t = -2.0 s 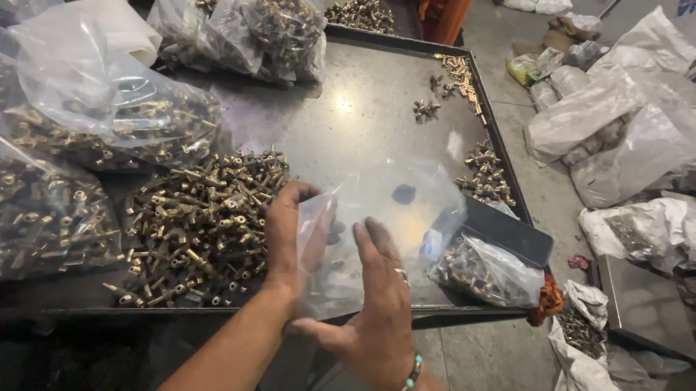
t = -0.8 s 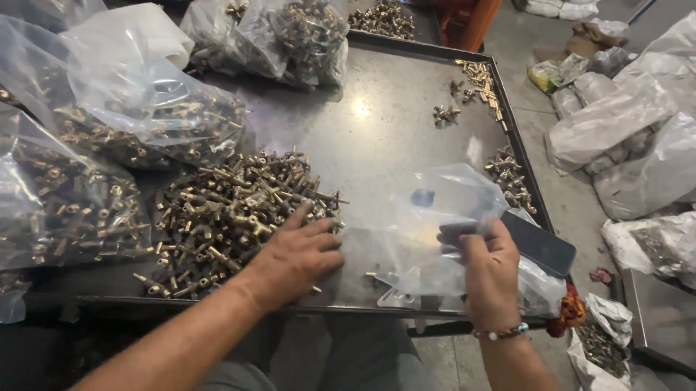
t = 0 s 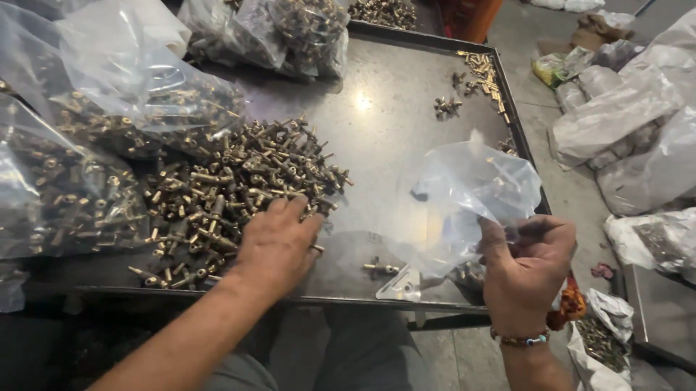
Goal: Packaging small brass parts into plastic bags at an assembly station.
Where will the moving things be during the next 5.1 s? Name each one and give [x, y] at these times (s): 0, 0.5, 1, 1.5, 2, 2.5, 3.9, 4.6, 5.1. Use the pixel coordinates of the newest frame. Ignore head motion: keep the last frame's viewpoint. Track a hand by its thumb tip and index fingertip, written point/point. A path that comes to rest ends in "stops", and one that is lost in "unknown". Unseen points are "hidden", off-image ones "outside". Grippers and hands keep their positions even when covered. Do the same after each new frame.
clear plastic bag: [468, 204] [460, 213] [498, 194] [492, 200] [488, 198] [462, 196] [435, 212] [425, 217] [421, 200]
handful of brass valve parts: hidden [366, 246] [366, 246] [366, 246] [381, 255] [394, 251] [389, 215] [388, 207] [404, 224]
left hand: [316, 251]/[320, 216] [326, 257]/[332, 215] [334, 243]/[352, 220] [345, 235]/[354, 211] [391, 289]/[408, 240] [389, 267]/[399, 248] [397, 202]/[400, 213] [379, 187]/[388, 195] [389, 169]/[367, 158]
right hand: [487, 222]/[524, 224] [483, 227]/[464, 212] [491, 228]/[524, 195] [486, 232]/[518, 202] [480, 229]/[505, 200] [461, 228]/[473, 188] [392, 258]/[406, 174] [376, 285]/[365, 219] [482, 206]/[467, 173]

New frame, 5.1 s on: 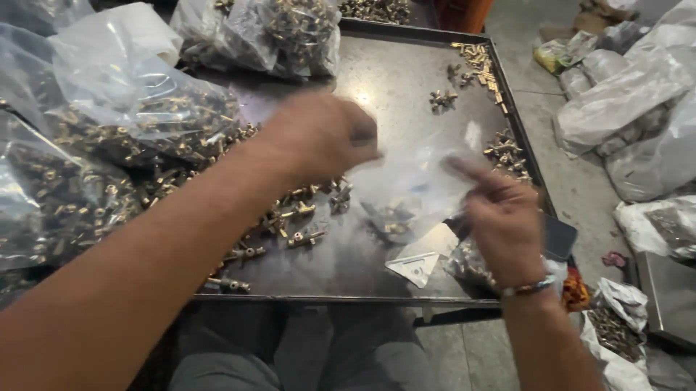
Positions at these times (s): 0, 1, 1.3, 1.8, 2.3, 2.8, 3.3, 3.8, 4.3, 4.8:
clear plastic bag: [411, 195] [414, 202] [410, 203] [411, 203] [410, 203] [408, 213] [401, 210] [401, 213] [399, 210] [395, 204]
handful of brass valve parts: hidden [306, 242] [325, 246] [335, 250] [335, 250] [339, 250] [358, 246] [353, 245] [349, 232] [379, 220]
left hand: [375, 166]/[355, 156] [270, 240]/[291, 217] [310, 257]/[330, 217] [301, 247]/[327, 213] [316, 253]/[329, 219] [346, 269]/[349, 215] [367, 267]/[370, 239] [358, 265]/[357, 234] [364, 233]/[365, 219] [355, 191]/[354, 183]
right hand: [472, 199]/[455, 166] [441, 226]/[461, 197] [449, 226]/[464, 200] [447, 226]/[463, 199] [444, 225]/[461, 199] [452, 236]/[462, 202] [432, 234]/[435, 196] [426, 231]/[426, 194] [409, 235]/[413, 187] [421, 229]/[430, 178]

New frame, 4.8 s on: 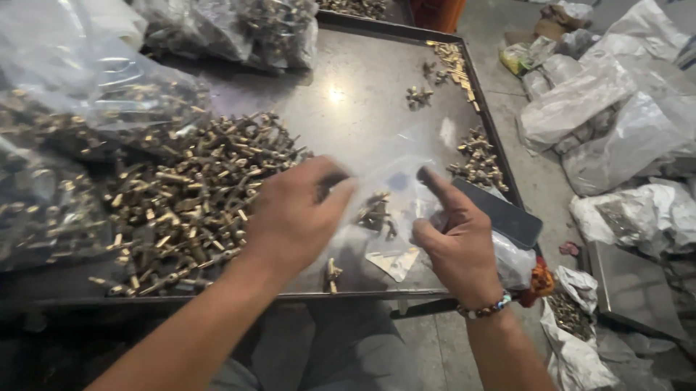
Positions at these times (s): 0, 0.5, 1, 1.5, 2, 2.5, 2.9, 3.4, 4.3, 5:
clear plastic bag: [389, 198] [384, 199] [396, 196] [402, 197] [405, 199] [401, 197] [404, 197] [405, 197] [400, 193] [406, 197]
handful of brass valve parts: hidden hidden hidden [278, 254] [316, 244] [316, 244] [316, 244] [328, 244] stops
left hand: [354, 184]/[351, 176] [326, 274]/[333, 246] [278, 201]/[270, 167] [280, 271]/[292, 199] [272, 254]/[298, 194] [259, 235]/[290, 200] [295, 244]/[292, 232] [329, 257]/[329, 231] [318, 218]/[326, 216] [339, 251]/[330, 219]
right hand: [415, 223]/[424, 172] [401, 233]/[404, 177] [438, 218]/[451, 169] [443, 219]/[454, 175] [441, 221]/[453, 178] [441, 221]/[452, 179] [439, 222]/[449, 178] [439, 222]/[449, 177] [438, 219]/[448, 175] [455, 212]/[466, 170]

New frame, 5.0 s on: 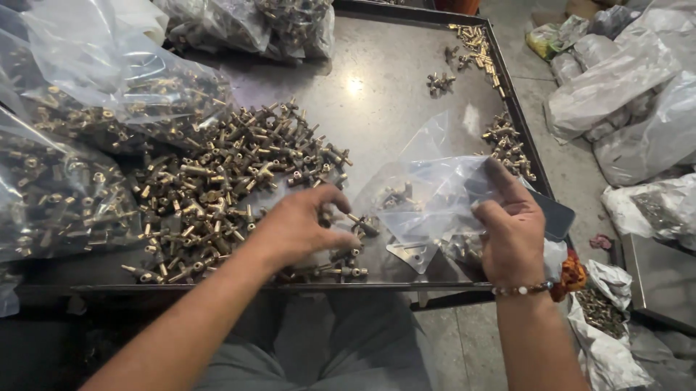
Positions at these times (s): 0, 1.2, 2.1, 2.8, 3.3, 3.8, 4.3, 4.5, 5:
clear plastic bag: [424, 190] [419, 193] [418, 171] [405, 196] [406, 197] [407, 199] [409, 197] [408, 197] [407, 188]
handful of brass valve parts: [348, 241] [366, 231] [413, 182] hidden hidden hidden hidden hidden hidden
handful of brass valve parts: hidden hidden hidden [311, 271] [343, 259] [343, 259] [354, 259] [362, 259] [387, 254]
left hand: [355, 245]/[346, 213] [384, 253]/[378, 216] [439, 195]/[427, 167] [259, 271]/[278, 242] [290, 253]/[309, 215] [291, 261]/[299, 244] [331, 278]/[344, 233] [344, 278]/[366, 236] [376, 281]/[401, 260]
right hand: [476, 206]/[488, 162] [462, 209]/[474, 157] [430, 228]/[435, 154] [434, 224]/[431, 182] [425, 233]/[434, 194] [427, 233]/[437, 194] [430, 234]/[439, 196] [430, 234]/[440, 193] [443, 210]/[448, 155]

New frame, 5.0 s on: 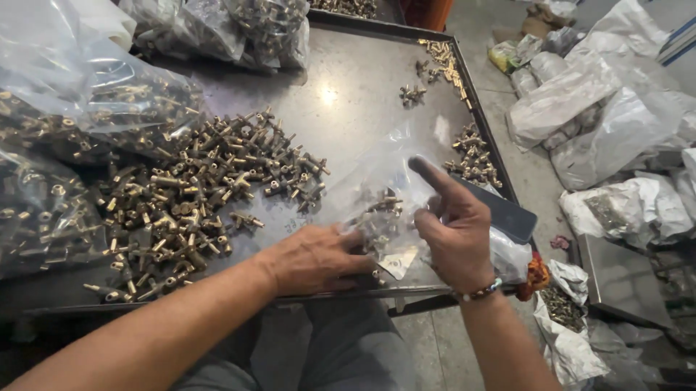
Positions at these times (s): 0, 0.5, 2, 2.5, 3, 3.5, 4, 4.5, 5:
clear plastic bag: [383, 195] [390, 177] [390, 195] [383, 193] [392, 193] [401, 180] [386, 206] stops
handful of brass valve parts: [364, 261] [355, 244] [378, 200] hidden hidden hidden hidden hidden hidden
handful of brass valve parts: hidden hidden hidden hidden hidden hidden [262, 241] [274, 253] [277, 253]
left hand: [354, 287]/[378, 265] [356, 265]/[367, 246] [396, 152]/[398, 146] [330, 254]/[337, 239] [342, 208]/[353, 196] [275, 165]/[274, 161] [245, 264]/[261, 234] [221, 245]/[229, 226] [250, 262]/[281, 232]
right hand: [417, 215]/[420, 163] [418, 175]/[409, 123] [439, 183]/[434, 139] [419, 194]/[417, 153] [436, 198]/[431, 155] [427, 186]/[431, 124] [407, 234]/[419, 193] stops

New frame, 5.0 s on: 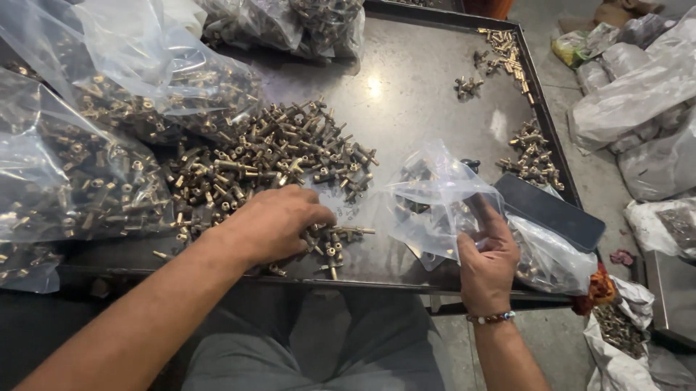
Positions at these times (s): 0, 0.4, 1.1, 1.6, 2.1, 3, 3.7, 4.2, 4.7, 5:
clear plastic bag: [438, 202] [438, 202] [440, 201] [433, 198] [435, 185] [444, 205] stops
handful of brass valve parts: [326, 241] [332, 240] [333, 242] [337, 242] [429, 173] hidden hidden hidden hidden hidden
handful of brass valve parts: hidden hidden hidden hidden hidden [350, 217] [347, 254] stops
left hand: [301, 247]/[331, 221] [306, 243]/[319, 218] [335, 254]/[344, 229] [329, 269]/[349, 235] [455, 190]/[446, 162] [369, 234]/[363, 207] [316, 234]/[338, 197] [338, 177]/[334, 164] [332, 212]/[331, 198] [350, 262]/[362, 228]
right hand: [458, 233]/[478, 196] [457, 232]/[477, 196] [459, 233]/[477, 197] [458, 220]/[472, 163] [445, 220]/[448, 135] [466, 238]/[505, 196] stops

